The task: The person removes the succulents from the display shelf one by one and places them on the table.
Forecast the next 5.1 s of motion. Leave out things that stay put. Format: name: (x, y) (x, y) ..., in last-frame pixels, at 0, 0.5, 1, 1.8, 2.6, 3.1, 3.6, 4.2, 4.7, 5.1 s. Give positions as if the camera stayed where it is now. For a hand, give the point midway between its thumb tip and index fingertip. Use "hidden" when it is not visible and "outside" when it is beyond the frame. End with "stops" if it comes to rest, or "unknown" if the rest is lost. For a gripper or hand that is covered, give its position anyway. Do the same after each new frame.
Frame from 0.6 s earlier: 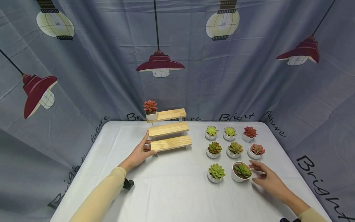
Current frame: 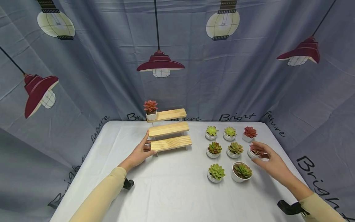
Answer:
red succulent in square white pot: (151, 110) (151, 110) (151, 110) (151, 110) (151, 110) (151, 110) (151, 110) (155, 107) (163, 107) (180, 109)
right hand: (254, 149) (223, 124) (194, 113) (169, 111) (159, 111) (157, 112) (157, 112) (161, 109) (170, 109) (186, 111)

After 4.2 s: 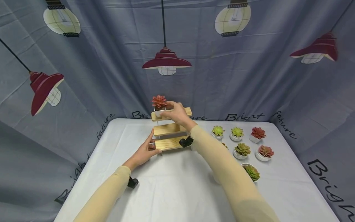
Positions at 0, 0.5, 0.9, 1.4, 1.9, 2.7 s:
red succulent in square white pot: (160, 105) (169, 106) (186, 108) (210, 118) (239, 133) (275, 164)
right hand: (166, 108) (176, 109) (192, 110) (218, 120) (248, 137) (283, 168)

